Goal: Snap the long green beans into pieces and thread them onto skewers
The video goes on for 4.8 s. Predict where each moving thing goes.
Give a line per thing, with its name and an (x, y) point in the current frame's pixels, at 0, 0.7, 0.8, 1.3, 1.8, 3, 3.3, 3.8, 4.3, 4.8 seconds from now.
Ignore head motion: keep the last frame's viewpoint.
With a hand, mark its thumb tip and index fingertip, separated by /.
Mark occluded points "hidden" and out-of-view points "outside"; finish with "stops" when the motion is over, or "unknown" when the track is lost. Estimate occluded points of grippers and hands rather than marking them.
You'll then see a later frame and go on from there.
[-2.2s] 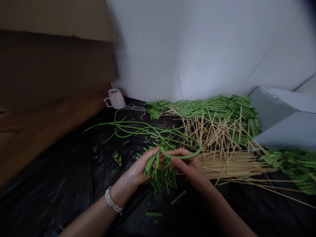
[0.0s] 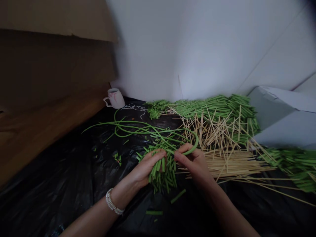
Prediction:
long green bean: (197, 140) (196, 143) (195, 143) (200, 143) (192, 142) (200, 143) (196, 143) (188, 143) (189, 142) (190, 149)
handful of green bean pieces: (157, 167) (156, 166) (156, 165) (158, 166) (156, 163) (161, 174) (154, 160) (158, 174) (159, 173) (155, 162)
left hand: (168, 153)/(164, 157) (166, 150)/(168, 152) (166, 150)/(166, 153) (168, 153)/(168, 155) (164, 149)/(164, 147) (175, 167)/(170, 167) (160, 144)/(158, 150) (171, 161)/(168, 167) (171, 161)/(169, 167) (161, 145)/(161, 151)
right hand: (175, 154)/(177, 157) (169, 158)/(173, 161) (169, 159)/(173, 161) (175, 151)/(178, 156) (168, 158)/(173, 163) (178, 151)/(181, 154) (174, 151)/(178, 155) (168, 163)/(172, 164) (174, 152)/(176, 156) (165, 161)/(161, 153)

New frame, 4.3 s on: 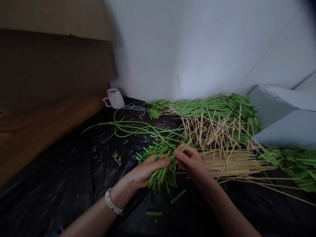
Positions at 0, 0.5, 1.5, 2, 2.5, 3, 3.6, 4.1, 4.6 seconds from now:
long green bean: (189, 142) (190, 149) (187, 145) (188, 145) (195, 156) (191, 144) (187, 142) (205, 169) (199, 162)
handful of green bean pieces: (159, 173) (154, 162) (158, 173) (159, 172) (154, 162) (154, 184) (157, 177) (157, 169) (147, 157)
left hand: (170, 161)/(169, 167) (160, 145)/(161, 151) (171, 165)/(171, 168) (172, 164)/(170, 164) (162, 147)/(158, 151) (167, 175)/(166, 179) (171, 167)/(169, 170) (168, 156)/(166, 158) (150, 138)/(150, 142)
right hand: (174, 152)/(175, 156) (165, 161)/(160, 153) (173, 153)/(171, 154) (174, 149)/(173, 152) (165, 159)/(162, 152) (187, 140)/(189, 156) (172, 154)/(174, 158) (170, 159)/(167, 154) (175, 152)/(169, 152)

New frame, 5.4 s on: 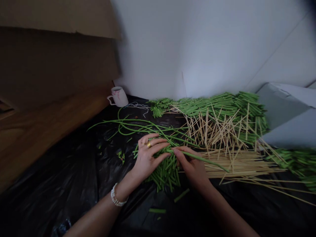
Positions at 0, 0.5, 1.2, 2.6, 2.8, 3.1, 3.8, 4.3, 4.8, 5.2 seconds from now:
long green bean: (197, 158) (195, 153) (185, 146) (187, 146) (187, 147) (186, 149) (173, 164) (179, 151) (176, 154) hidden
small bunch of green bean pieces: hidden hidden hidden hidden hidden hidden (159, 159) (160, 157) (160, 157) (152, 152)
left hand: (170, 153)/(170, 145) (169, 154)/(172, 146) (175, 164)/(177, 162) (174, 155)/(176, 157) (176, 157)/(176, 164) (176, 158)/(175, 165) (166, 146)/(166, 152) (172, 153)/(172, 159) (173, 153)/(170, 162) (160, 143)/(157, 150)
right hand: (175, 151)/(171, 153) (175, 151)/(175, 152) (177, 150)/(178, 153) (180, 147)/(180, 149) (177, 150)/(177, 152) (174, 153)/(174, 154) (168, 164)/(162, 157) (176, 151)/(176, 153) (172, 155)/(173, 157) (174, 157)/(170, 156)

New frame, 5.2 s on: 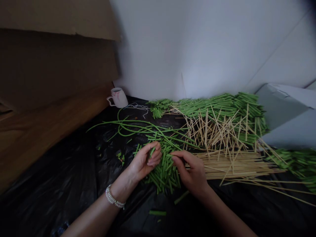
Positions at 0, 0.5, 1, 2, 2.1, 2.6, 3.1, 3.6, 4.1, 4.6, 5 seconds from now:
long green bean: hidden (155, 126) (155, 126) (155, 122) (157, 125) (212, 109) (200, 118) (200, 118) (197, 120) (205, 127) (210, 139)
small bunch of green bean pieces: (152, 153) (155, 155) (156, 155) (156, 158) (157, 158) (157, 159) (161, 157) (160, 162) (160, 167) (163, 166) (161, 158)
left hand: (160, 144)/(157, 151) (162, 147)/(161, 151) (163, 148)/(162, 151) (166, 148)/(167, 151) (166, 148)/(167, 151) (165, 148)/(168, 150) (173, 155)/(173, 158) (178, 172)/(177, 174) (168, 153)/(175, 169) (172, 156)/(171, 161) (168, 148)/(167, 154)
right hand: (174, 158)/(170, 157) (180, 150)/(174, 149) (184, 152)/(180, 146) (191, 140)/(187, 135) (182, 147)/(176, 142) (197, 138)/(198, 135) (176, 153)/(176, 151) (188, 143)/(186, 145) (183, 149)/(182, 151) (181, 151)/(179, 151) (172, 156)/(171, 154)

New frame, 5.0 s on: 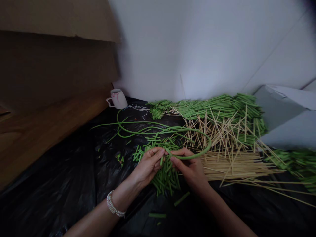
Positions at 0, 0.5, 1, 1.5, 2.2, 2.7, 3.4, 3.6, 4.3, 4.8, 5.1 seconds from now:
long green bean: (210, 140) (214, 185) (217, 160) (217, 162) (204, 188) (219, 160) (217, 160) (216, 161) (211, 161) (210, 180) (207, 186)
small bunch of green bean pieces: (161, 160) (155, 157) (160, 157) (162, 160) (158, 155) (155, 151) (160, 167) (162, 161) (164, 176) (162, 168) (162, 165)
left hand: (167, 150)/(167, 156) (163, 146)/(164, 152) (171, 154)/(169, 161) (173, 158)/(170, 165) (166, 149)/(164, 156) (162, 147)/(167, 143) (170, 153)/(173, 163) (175, 160)/(172, 166) (176, 166)/(176, 181) (171, 155)/(167, 167) (170, 152)/(167, 165)
right hand: (172, 158)/(171, 155) (164, 168)/(161, 165) (175, 155)/(177, 156) (173, 155)/(175, 155) (165, 168)/(162, 152) (191, 143)/(184, 150) (180, 150)/(177, 159) (179, 151)/(178, 158) (173, 157)/(175, 166) (172, 163)/(167, 153) (169, 163)/(167, 149)

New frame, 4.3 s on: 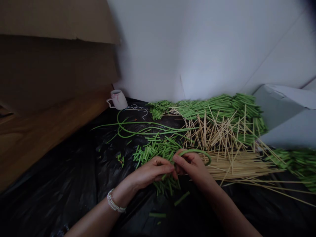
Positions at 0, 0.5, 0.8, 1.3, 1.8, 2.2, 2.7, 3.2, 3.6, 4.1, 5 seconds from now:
long green bean: (210, 160) (209, 179) (206, 185) (219, 161) (211, 183) (214, 176) (211, 161) (209, 162) (207, 161) (209, 168) (212, 162)
small bunch of green bean pieces: (164, 176) (161, 167) (162, 164) (161, 163) (159, 155) (159, 160) (161, 160) (162, 169) (162, 165) (161, 161) (158, 175)
left hand: (175, 166)/(176, 181) (170, 155)/(166, 167) (169, 152)/(167, 164) (174, 162)/(173, 168) (161, 144)/(161, 152) (170, 154)/(167, 158) (173, 162)/(171, 161) (173, 162)/(169, 166) (172, 156)/(169, 161) (170, 153)/(167, 158) (171, 165)/(168, 175)
right hand: (173, 157)/(175, 165) (172, 162)/(167, 153) (169, 163)/(167, 149) (177, 152)/(177, 155) (167, 163)/(169, 172) (170, 160)/(172, 167) (180, 150)/(182, 159) (175, 155)/(176, 160) (172, 155)/(172, 161) (173, 160)/(168, 154) (183, 151)/(180, 163)

